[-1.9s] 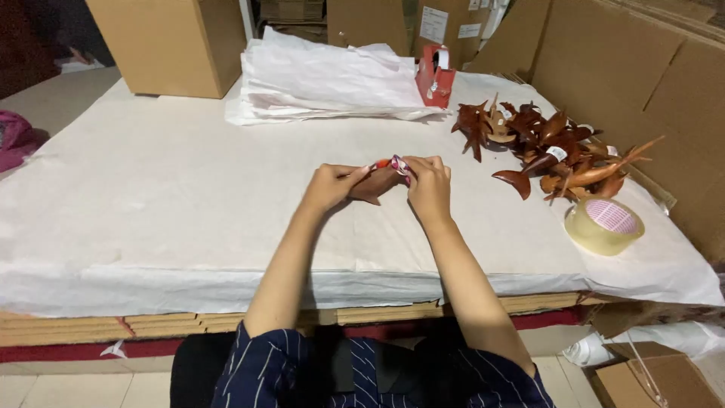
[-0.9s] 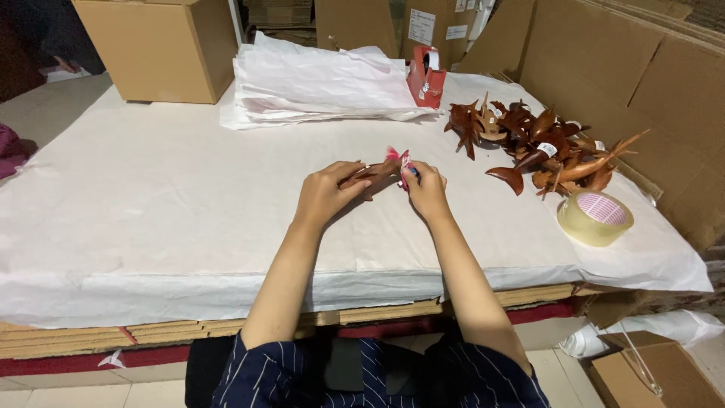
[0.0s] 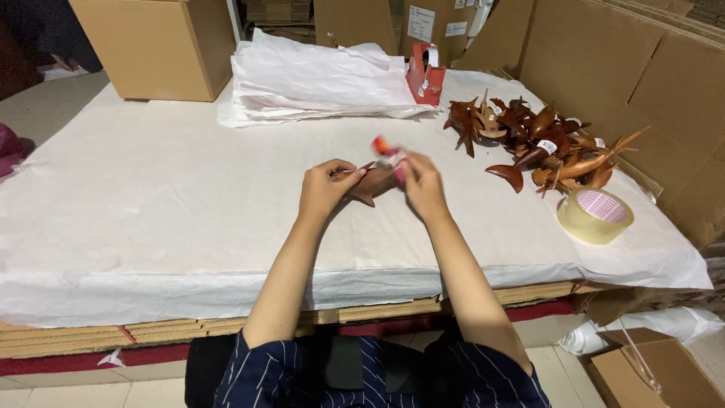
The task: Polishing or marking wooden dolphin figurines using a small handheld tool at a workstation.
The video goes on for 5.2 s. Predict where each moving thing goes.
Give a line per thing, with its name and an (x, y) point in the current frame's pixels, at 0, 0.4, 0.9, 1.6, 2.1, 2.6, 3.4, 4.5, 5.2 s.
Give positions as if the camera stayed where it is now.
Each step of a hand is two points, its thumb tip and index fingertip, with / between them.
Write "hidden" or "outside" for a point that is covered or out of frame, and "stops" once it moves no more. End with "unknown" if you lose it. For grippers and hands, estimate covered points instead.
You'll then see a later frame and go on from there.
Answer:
pink and blue polishing cloth: (392, 156) (405, 169) (413, 166) (411, 155) (401, 170) (418, 166) (420, 166) (403, 170) (434, 160)
left hand: (365, 174)/(356, 169) (362, 176)/(352, 169) (365, 180)/(358, 167) (366, 191)/(359, 161) (360, 179)/(355, 157) (360, 181)/(360, 157) (365, 183)/(369, 161) (372, 187)/(367, 164) (372, 183)/(366, 163)
right hand: (400, 162)/(397, 151) (407, 170)/(403, 165) (417, 167)/(414, 162) (421, 152)/(419, 140) (403, 184)/(401, 172) (415, 172)/(418, 169) (427, 164)/(427, 160) (400, 174)/(396, 167) (435, 156)/(436, 151)

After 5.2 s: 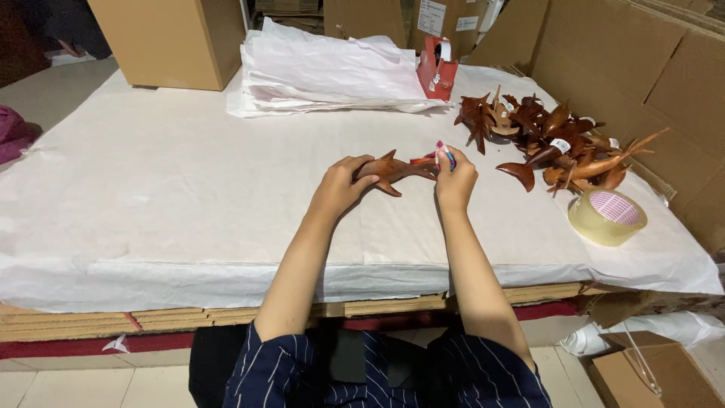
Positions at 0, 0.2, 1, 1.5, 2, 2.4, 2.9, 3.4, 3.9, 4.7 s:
brown wooden dolphin figurine: (389, 170) (383, 165) (388, 166) (379, 157) (386, 164) (381, 159) (384, 164) (376, 152) (378, 166) (383, 164)
pink and blue polishing cloth: (442, 156) (450, 153) (440, 161) (430, 153) (431, 160) (454, 155) (447, 155) (445, 156) (398, 163) (409, 161)
left hand: (379, 178)/(374, 157) (373, 170)/(365, 153) (378, 173)/(373, 153) (367, 158)/(359, 148) (375, 166)/(369, 152) (368, 159)/(361, 148) (369, 161)/(364, 151) (366, 158)/(356, 142) (377, 172)/(369, 153) (381, 183)/(368, 146)
right hand: (443, 152)/(444, 147) (457, 145)/(453, 141) (422, 160)/(433, 157) (435, 149)/(434, 140) (424, 161)/(437, 155) (456, 148)/(456, 149) (445, 147)/(442, 150) (443, 150)/(442, 154) (398, 169)/(396, 168) (405, 167)/(403, 145)

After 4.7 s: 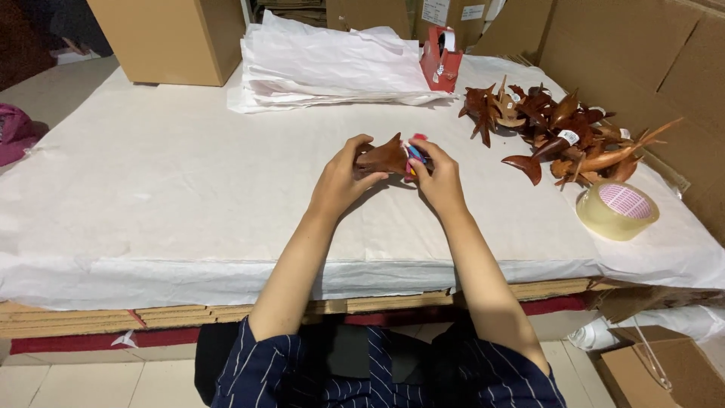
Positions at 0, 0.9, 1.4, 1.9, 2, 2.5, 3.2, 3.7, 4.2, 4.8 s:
brown wooden dolphin figurine: (387, 159) (382, 156) (386, 151) (396, 165) (395, 165) (384, 172) (384, 170) (391, 170) (377, 156) (368, 154)
pink and blue polishing cloth: (415, 155) (399, 153) (376, 165) (417, 151) (413, 156) (404, 160) (402, 155) (399, 147) (381, 166) (374, 171)
left hand: (385, 178)/(372, 141) (384, 175)/(372, 139) (378, 168)/(375, 152) (389, 181)/(387, 156) (390, 181)/(386, 156) (396, 190)/(392, 154) (401, 190)/(396, 148) (405, 194)/(387, 135) (382, 185)/(371, 135) (376, 180)/(378, 145)
right hand: (410, 162)/(408, 140) (400, 160)/(394, 140) (382, 172)/(362, 168) (428, 153)/(421, 139) (421, 156)/(414, 144) (401, 168)/(402, 148) (400, 168)/(401, 148) (408, 159)/(399, 142) (393, 178)/(379, 173) (387, 180)/(376, 171)

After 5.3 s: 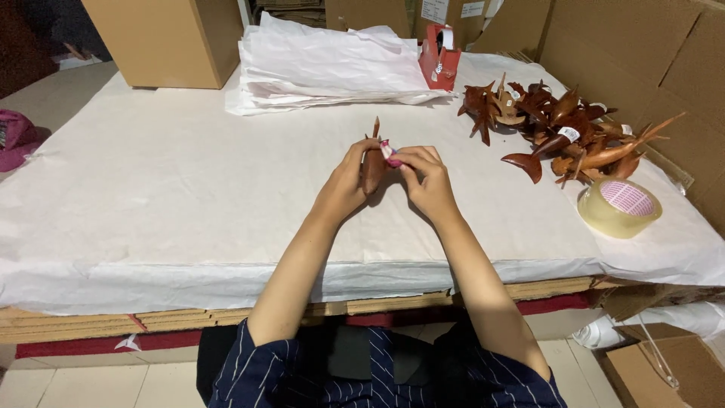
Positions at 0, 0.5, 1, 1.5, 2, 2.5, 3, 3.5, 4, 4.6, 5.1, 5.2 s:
brown wooden dolphin figurine: (373, 167) (378, 171) (373, 160) (349, 146) (358, 150) (370, 162) (376, 161) (377, 164) (367, 145) (374, 157) (370, 153) (370, 153)
pink and blue polishing cloth: (390, 155) (399, 165) (422, 153) (372, 147) (390, 151) (385, 152) (410, 162) (393, 149) (364, 167) (400, 174) (404, 176) (406, 178)
left hand: (378, 178)/(380, 143) (386, 179)/(392, 146) (390, 171)/(376, 143) (381, 161)/(365, 151) (375, 153)/(363, 143) (383, 175)/(377, 141) (384, 174)/(383, 141) (373, 172)/(381, 137) (361, 166)/(365, 129) (370, 170)/(384, 142) (370, 161)/(387, 149) (371, 161)/(387, 149)
right hand: (401, 166)/(388, 159) (404, 160)/(390, 159) (434, 139)/(427, 142) (391, 159)/(370, 144) (403, 154)/(390, 152) (392, 163)/(385, 147) (391, 169)/(399, 154) (402, 160)/(397, 142) (377, 178)/(363, 163) (413, 152)/(397, 179) (388, 174)/(399, 191) (388, 168)/(397, 188)

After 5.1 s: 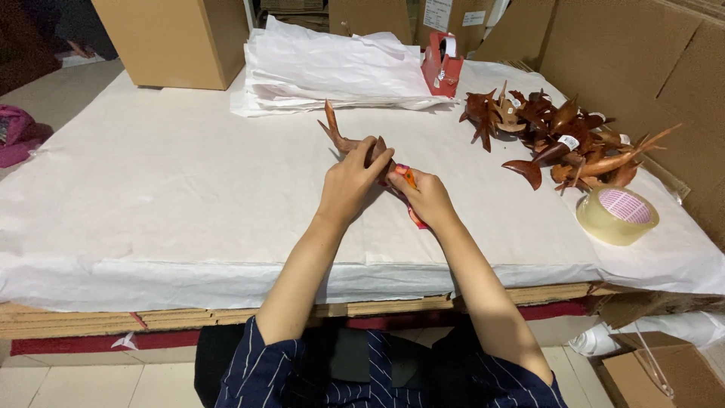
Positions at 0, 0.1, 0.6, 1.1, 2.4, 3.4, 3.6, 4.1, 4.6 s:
brown wooden dolphin figurine: (374, 154) (374, 154) (380, 149) (386, 158) (378, 155) (370, 158) (365, 154) (347, 130) (166, 116)
pink and blue polishing cloth: (407, 178) (408, 180) (406, 156) (410, 152) (423, 143) (405, 166) (399, 167) (420, 156) (403, 164)
left hand: (373, 162)/(391, 150) (375, 162)/(391, 151) (392, 175)/(386, 127) (403, 189)/(397, 141) (388, 169)/(373, 132) (394, 181)/(371, 128) (379, 174)/(370, 131) (363, 150)/(332, 131) (216, 118)/(183, 120)
right hand: (391, 175)/(401, 193) (391, 170)/(399, 189) (392, 170)/(401, 166) (403, 157)/(401, 178) (420, 153)/(415, 153) (406, 165)/(410, 165) (407, 164)/(404, 159) (406, 156)/(419, 165) (390, 168)/(401, 171)

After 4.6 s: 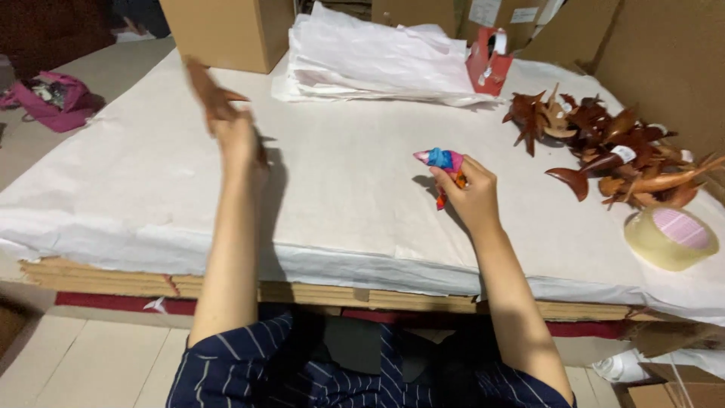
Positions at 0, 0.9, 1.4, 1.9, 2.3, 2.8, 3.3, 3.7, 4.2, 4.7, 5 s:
brown wooden dolphin figurine: (213, 96) (129, 173) (169, 173) (152, 184) (142, 185) (137, 187) (129, 187) stops
pink and blue polishing cloth: (442, 163) (434, 168) (432, 168) (429, 170) (431, 172) stops
left hand: (259, 102)/(228, 102) (186, 144)/(140, 181) (158, 156)/(101, 136) (153, 167)/(115, 149) (119, 177)/(110, 165) (91, 184)/(83, 173) (130, 222)/(128, 214) (137, 229)/(135, 224) (128, 216)/(124, 214) (118, 218)/(117, 214) (163, 213)/(154, 209)
right hand: (428, 166)/(439, 171) (426, 175)/(432, 177) (423, 175)/(435, 180) (422, 178)/(424, 170) (423, 179)/(425, 170) (424, 180)/(425, 172) (424, 181)/(425, 176) (422, 182)/(427, 180) (421, 183)/(424, 181) (420, 183)/(421, 177) (421, 185)/(427, 185)

